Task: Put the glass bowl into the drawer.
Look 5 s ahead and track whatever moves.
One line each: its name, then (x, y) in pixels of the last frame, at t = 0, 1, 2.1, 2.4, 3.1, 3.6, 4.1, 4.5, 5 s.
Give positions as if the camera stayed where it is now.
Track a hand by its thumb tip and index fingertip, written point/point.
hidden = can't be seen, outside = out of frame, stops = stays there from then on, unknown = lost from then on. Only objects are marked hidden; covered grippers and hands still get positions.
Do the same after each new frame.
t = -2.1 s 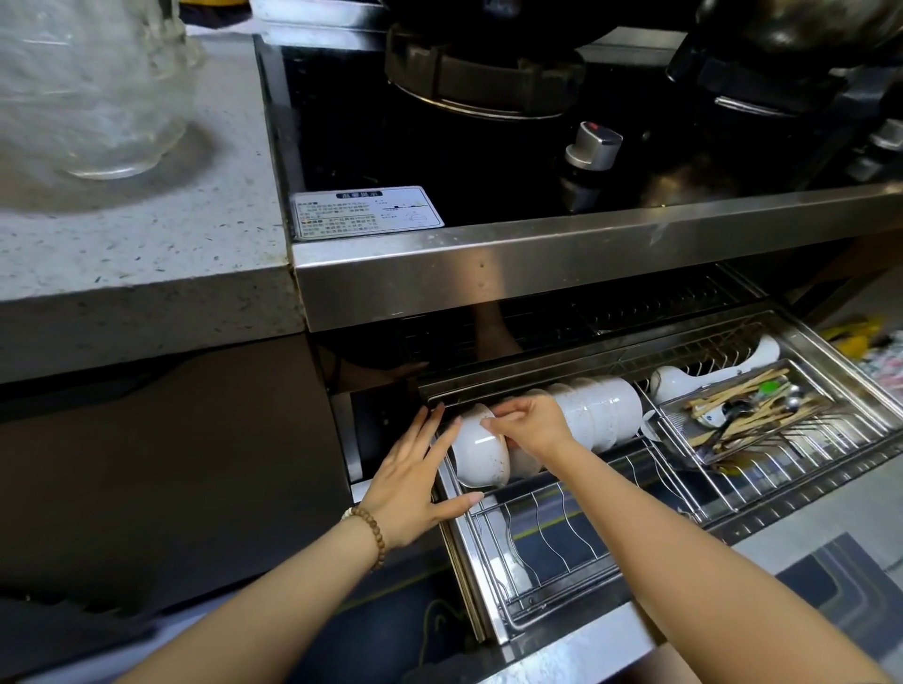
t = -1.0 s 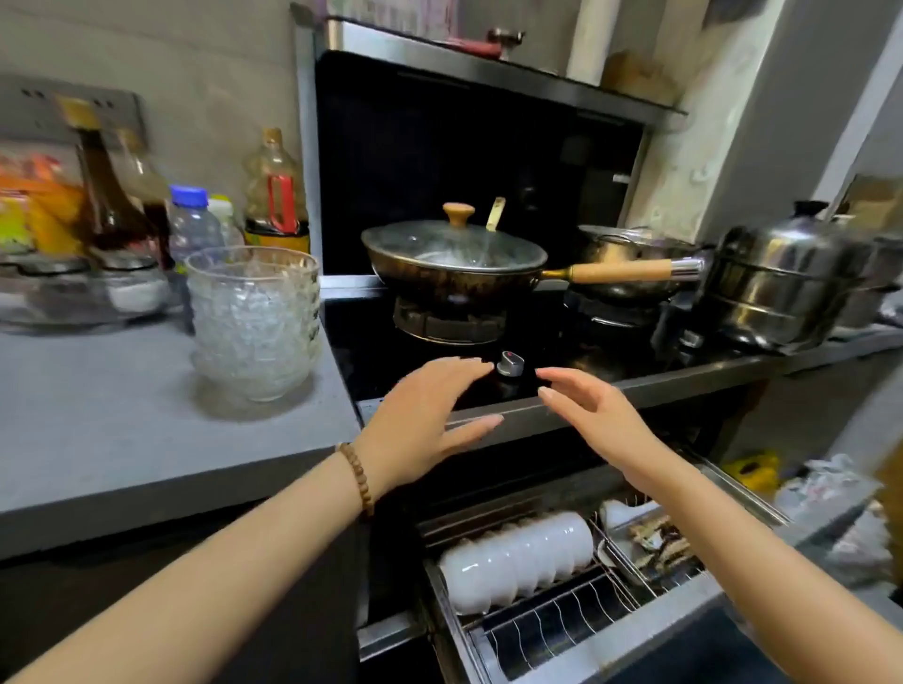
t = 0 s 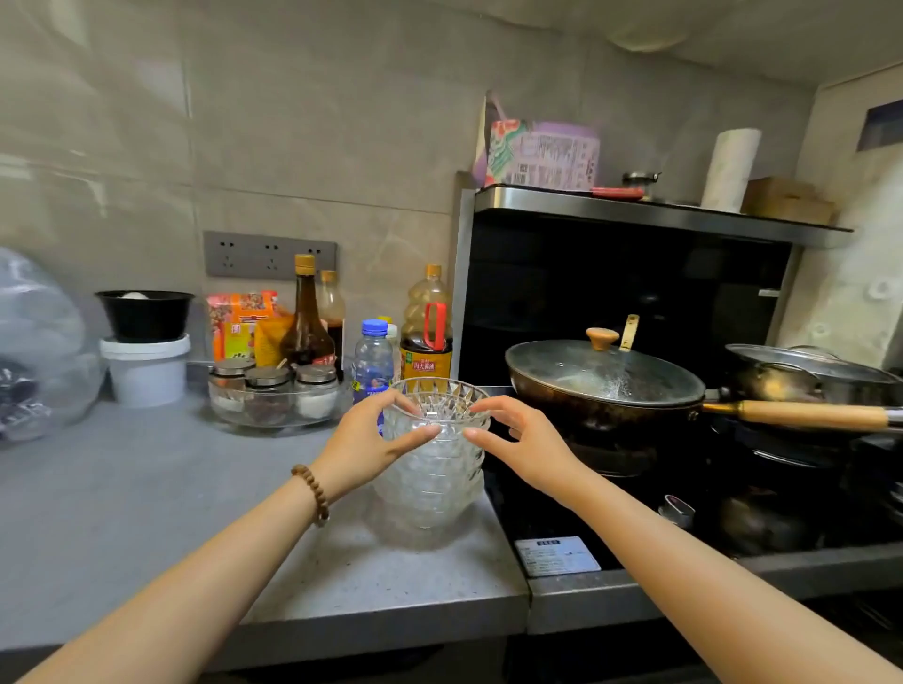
cut-glass bowl: (436, 409) (715, 631) outside outside outside outside stops
cut-glass bowl: (430, 444) (430, 444) (430, 444) (430, 444) (430, 444) (430, 444) (430, 444) (435, 430) (439, 415)
left hand: (440, 432)/(419, 422) (707, 592)/(660, 594) outside outside outside outside (527, 483)/(502, 415) (442, 447)/(415, 405) (447, 434)/(404, 431)
right hand: (462, 431)/(464, 409) (743, 647)/(718, 635) outside outside outside outside/(675, 663) (542, 482)/(545, 425) (452, 443)/(458, 403) (456, 441)/(461, 440)

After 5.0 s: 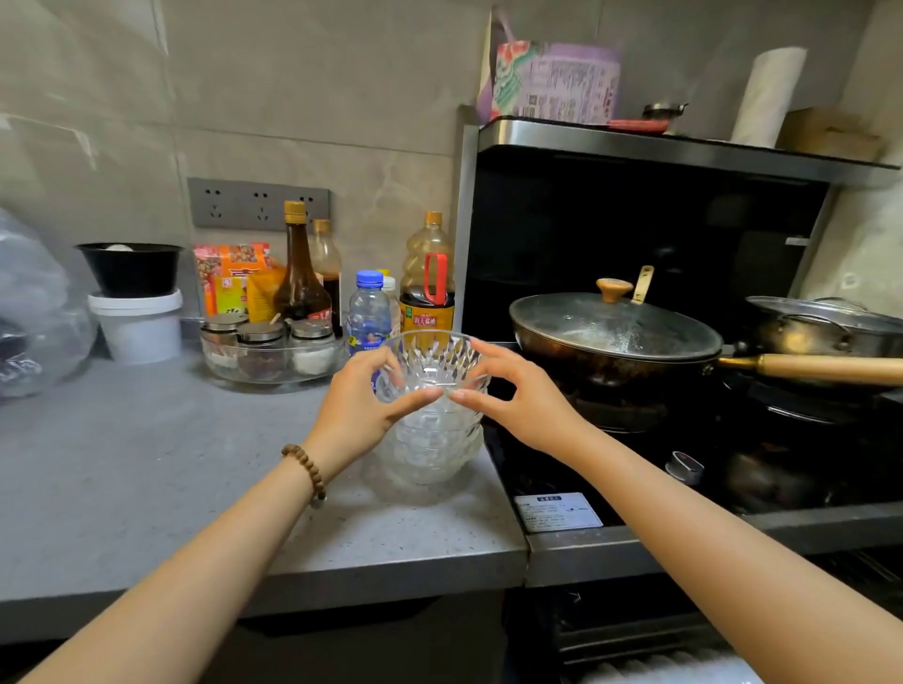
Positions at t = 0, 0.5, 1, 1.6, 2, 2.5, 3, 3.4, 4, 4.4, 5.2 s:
cut-glass bowl: (433, 368) (649, 437) outside outside outside outside outside outside stops
cut-glass bowl: (427, 423) (427, 423) (427, 423) (427, 423) (427, 423) (427, 423) (427, 423) (427, 423) (427, 423) (427, 423) (435, 379)
left hand: (441, 389)/(397, 386) (640, 441)/(587, 440) (765, 649)/(742, 649) outside outside outside outside outside/(660, 662) (597, 436)/(585, 361) (422, 401)/(411, 351) (430, 402)/(403, 404)
right hand: (451, 396)/(457, 394) (674, 457)/(660, 462) outside outside outside outside outside outside/(721, 653) (654, 439)/(645, 380) (486, 404)/(486, 361) (452, 409)/(477, 407)

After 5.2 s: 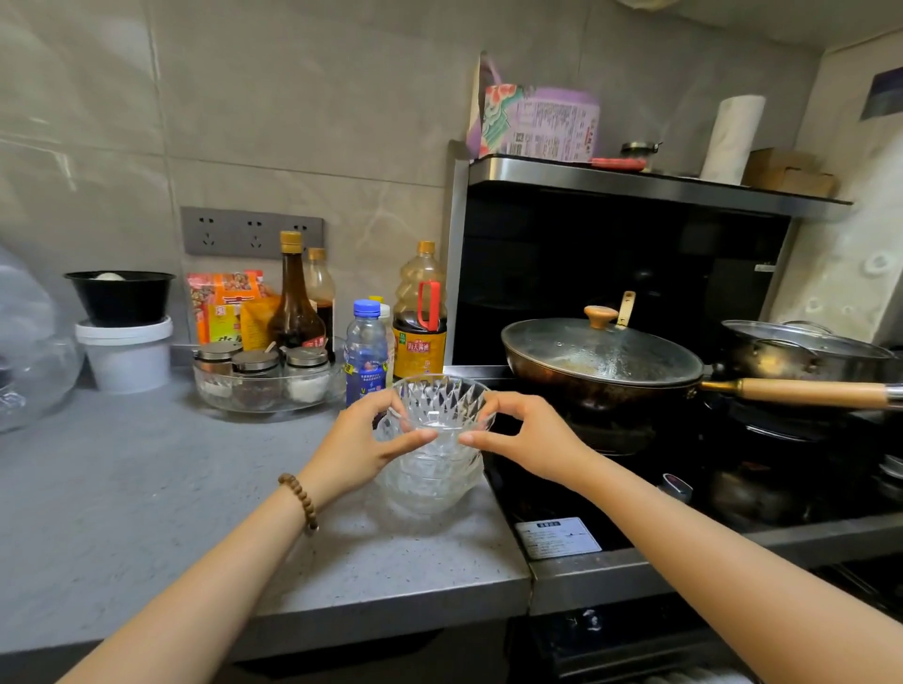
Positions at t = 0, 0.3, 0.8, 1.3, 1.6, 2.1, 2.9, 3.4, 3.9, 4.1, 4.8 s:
cut-glass bowl: (439, 410) (527, 405) (770, 586) outside outside outside outside outside stops
left hand: (436, 434)/(407, 435) (522, 415)/(486, 415) (765, 549)/(721, 556) (759, 680)/(718, 645) outside outside outside outside (785, 641)/(756, 543) (675, 528)/(655, 435) (433, 475)/(412, 417)
right hand: (457, 440)/(480, 437) (557, 425)/(572, 429) (807, 590)/(792, 599) (817, 676)/(800, 678) outside outside outside outside (774, 612)/(760, 538) (678, 527)/(669, 457) (456, 469)/(453, 424)

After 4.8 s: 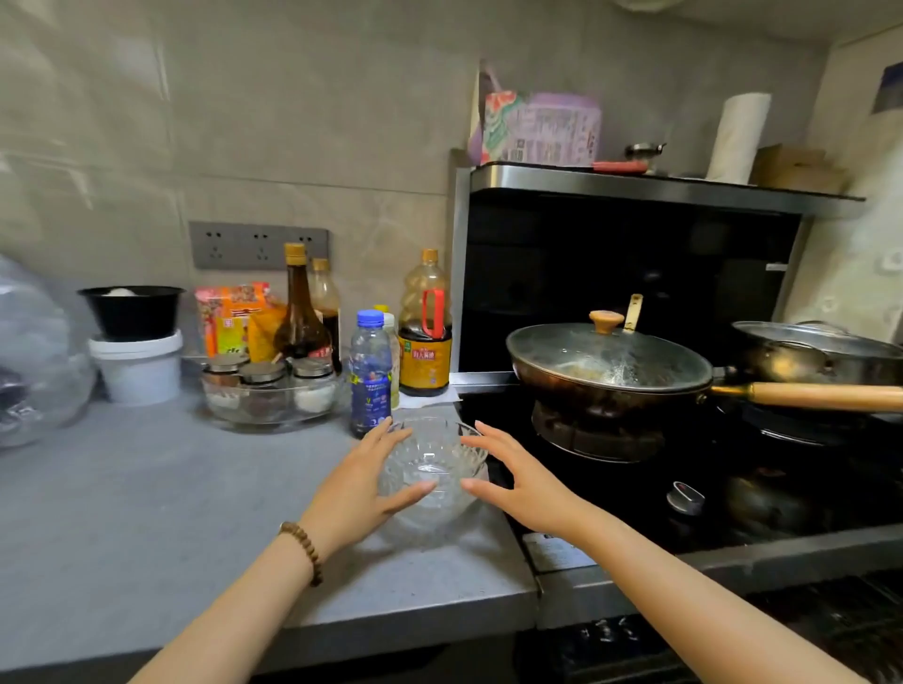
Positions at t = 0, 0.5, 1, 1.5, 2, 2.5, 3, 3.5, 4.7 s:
cut-glass bowl: (432, 453) (432, 454) (613, 454) (845, 655) outside outside outside outside hidden
left hand: (435, 486)/(415, 427) (435, 480)/(414, 484) (623, 458)/(599, 467) (830, 607)/(809, 622) outside outside outside outside (625, 492)/(597, 420)
right hand: (460, 480)/(456, 434) (444, 482)/(457, 482) (657, 469)/(637, 466) (865, 636)/(856, 656) outside outside outside outside (660, 508)/(652, 449)

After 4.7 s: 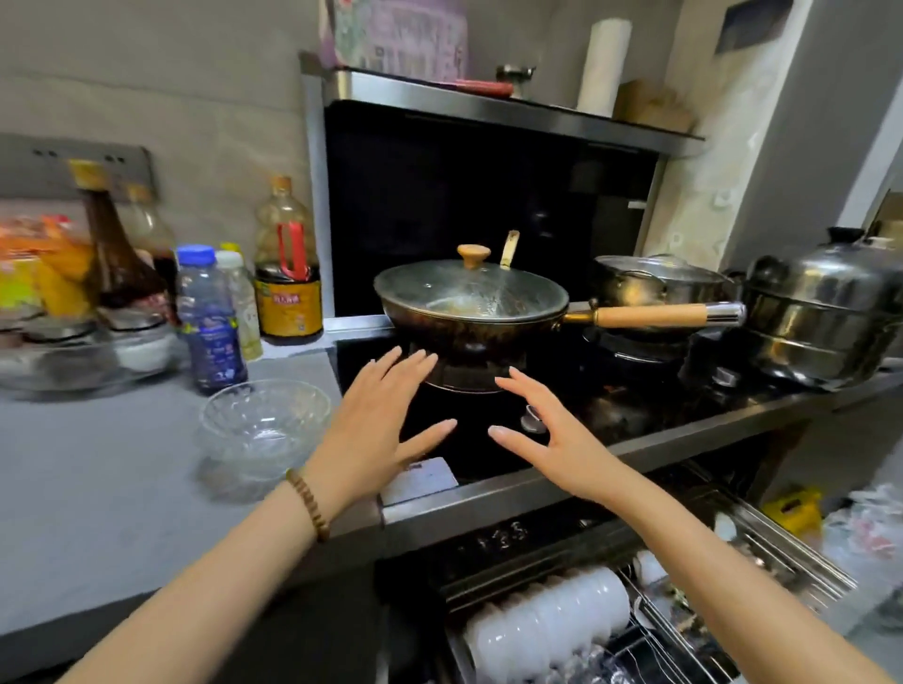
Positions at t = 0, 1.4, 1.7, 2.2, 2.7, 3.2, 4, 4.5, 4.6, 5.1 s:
cut-glass bowl: (265, 419) (292, 365) (454, 397) (657, 510) (653, 585) (650, 652) (633, 678) (642, 672) stops
left hand: (455, 418)/(436, 350) (300, 361)/(253, 361) (452, 373)/(410, 387) (653, 475)/(631, 476) (632, 561)/(609, 549) outside/(560, 606) outside/(559, 606) (613, 683)/(563, 603) (613, 669)/(567, 599) (629, 494)/(612, 428)
right hand: (492, 429)/(492, 375) (325, 381)/(333, 369) (480, 408)/(491, 416) (668, 506)/(672, 522) (655, 555)/(648, 570) (638, 614)/(637, 623) (616, 647)/(621, 661) (620, 616)/(627, 630) (629, 589)/(625, 597) (641, 464)/(629, 435)

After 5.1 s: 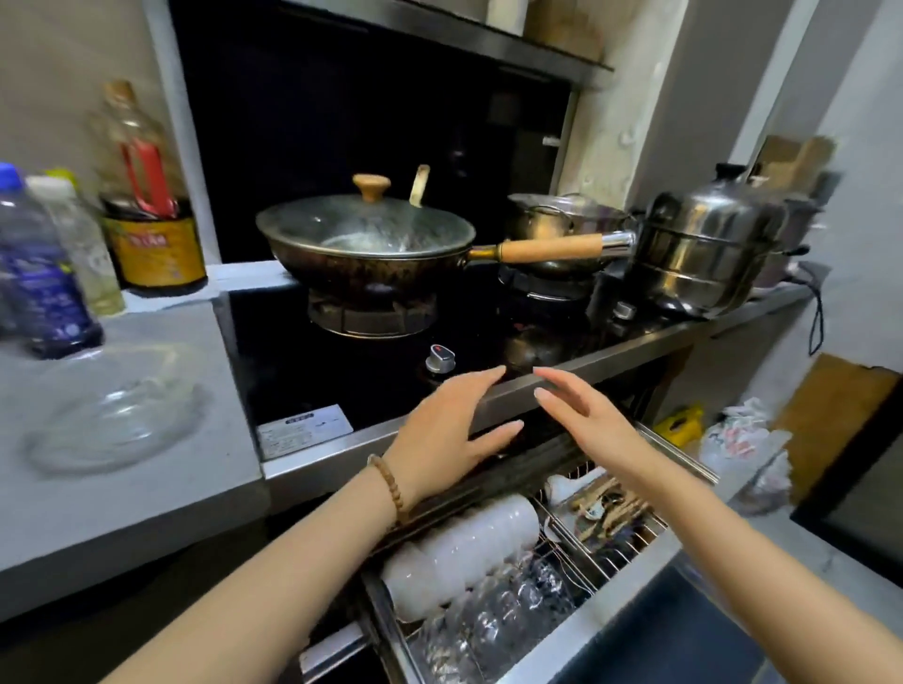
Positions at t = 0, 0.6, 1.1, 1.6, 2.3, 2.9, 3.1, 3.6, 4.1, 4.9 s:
clear glass bowl: (120, 406) (120, 406) (123, 399) (146, 344) (507, 383) (585, 488) (585, 512) (574, 547) (571, 557) (564, 555)
left hand: (519, 421)/(506, 359) (169, 368)/(136, 289) (94, 420)/(67, 359) (134, 383)/(126, 337) (499, 355)/(457, 378) (552, 462)/(526, 455) (542, 541)/(502, 488) (537, 600)/(494, 527) (538, 598)/(493, 526) (526, 582)/(500, 523)
right hand: (535, 392)/(526, 366) (234, 349)/(246, 301) (139, 403)/(178, 352) (178, 376)/(209, 304) (539, 371)/(526, 379) (596, 464)/(584, 465) (591, 484)/(583, 487) (569, 518)/(573, 528) (557, 530)/(559, 538) (564, 502)/(563, 487)

